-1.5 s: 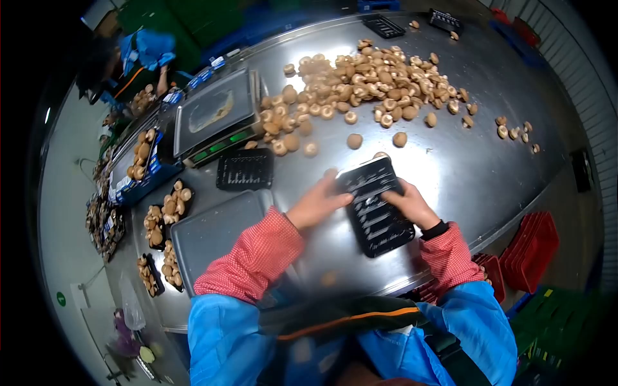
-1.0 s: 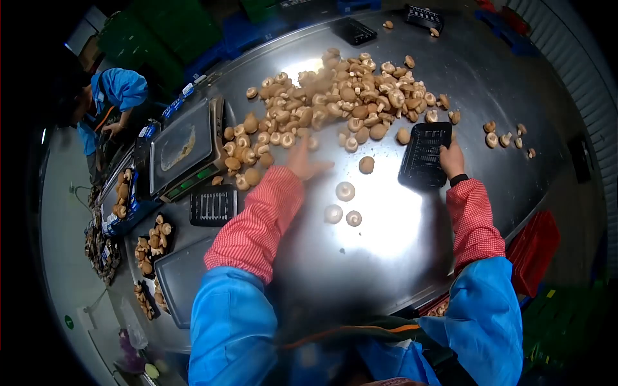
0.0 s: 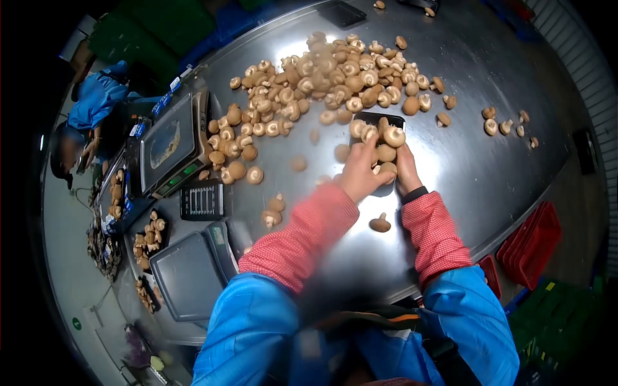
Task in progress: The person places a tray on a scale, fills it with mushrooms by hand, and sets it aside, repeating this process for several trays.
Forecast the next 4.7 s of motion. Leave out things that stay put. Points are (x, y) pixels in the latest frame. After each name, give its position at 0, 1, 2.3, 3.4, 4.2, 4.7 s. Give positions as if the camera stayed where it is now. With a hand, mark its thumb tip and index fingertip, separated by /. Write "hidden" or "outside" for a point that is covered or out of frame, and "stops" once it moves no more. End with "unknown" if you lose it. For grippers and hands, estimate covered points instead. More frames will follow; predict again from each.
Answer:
black plastic tray: (378, 154) (236, 253) (207, 266) (184, 285) (192, 276) (188, 278)
bunch of brown mushrooms: (379, 145) (229, 257) (206, 265) (184, 284) (191, 275) (188, 278)
left hand: (390, 177)/(374, 136) (205, 250)/(208, 235) (155, 301)/(159, 293) (191, 305)/(162, 286) (188, 309)/(181, 302) (183, 304)/(180, 295)
right hand: (398, 138)/(385, 135) (264, 264)/(274, 255) (236, 261)/(238, 251) (181, 273)/(178, 267) (200, 221)/(202, 216) (208, 218)/(211, 209)

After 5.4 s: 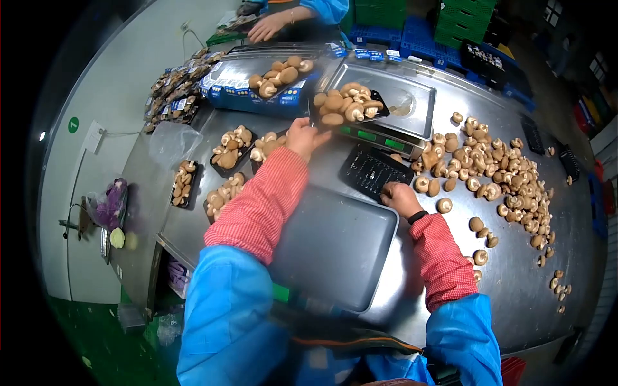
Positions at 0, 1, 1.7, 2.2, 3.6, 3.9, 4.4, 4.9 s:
black plastic tray: (377, 174) (474, 287) (547, 271) (539, 248) (480, 280) (426, 263) (342, 255) (343, 259)
bunch of brown mushrooms: hidden hidden (536, 217) (535, 226) (484, 272) (427, 256) (344, 250) (343, 263)
left hand: (315, 127)/(313, 120) (471, 270)/(472, 258) (523, 228)/(520, 199) (514, 233)/(530, 199) (478, 257)/(472, 248) (413, 233)/(414, 223) (328, 234)/(326, 220) (305, 227)/(309, 217)
right hand: (383, 196)/(385, 193) (476, 288)/(487, 271) (555, 272)/(558, 270) (545, 240)/(547, 233) (498, 283)/(490, 273) (450, 275)/(442, 259) (342, 290)/(355, 285) (365, 308)/(373, 306)

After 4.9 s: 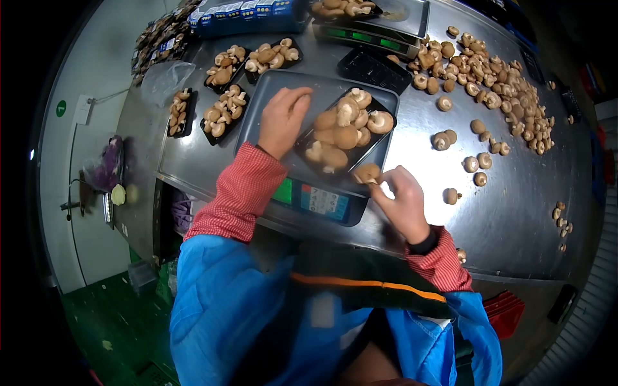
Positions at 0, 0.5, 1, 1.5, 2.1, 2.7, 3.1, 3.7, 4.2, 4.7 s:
black plastic tray: (346, 131) (346, 131) (346, 131) (346, 131) (346, 131) (342, 123) (339, 120) (297, 34) outside outside
bunch of brown mushrooms: (346, 128) (346, 128) (346, 128) (346, 128) (346, 128) (341, 118) (339, 118) (298, 33) outside outside
brown mushroom: (367, 174) (466, 298) hidden hidden hidden hidden hidden hidden hidden hidden
brown mushroom: hidden (290, 115) (407, 225) (412, 200) (412, 197) hidden hidden hidden hidden hidden
brown mushroom: (348, 111) (348, 111) (348, 111) (348, 111) (395, 196) hidden hidden hidden hidden hidden
left hand: (306, 99)/(309, 93) (277, 81)/(301, 82) (411, 200)/(423, 190) (341, 142)/(327, 110) (402, 207)/(397, 175) (313, 156)/(300, 154) (299, 147)/(294, 135) (265, 64)/(263, 54) (267, 21)/(260, 19) (260, 14)/(252, 15)
right hand: (373, 186)/(382, 183) (460, 305)/(459, 299) (401, 249)/(415, 209) (411, 184)/(409, 184) (405, 189)/(396, 172) (414, 158)/(418, 143) (386, 80)/(390, 78) (366, 85)/(369, 84) stops

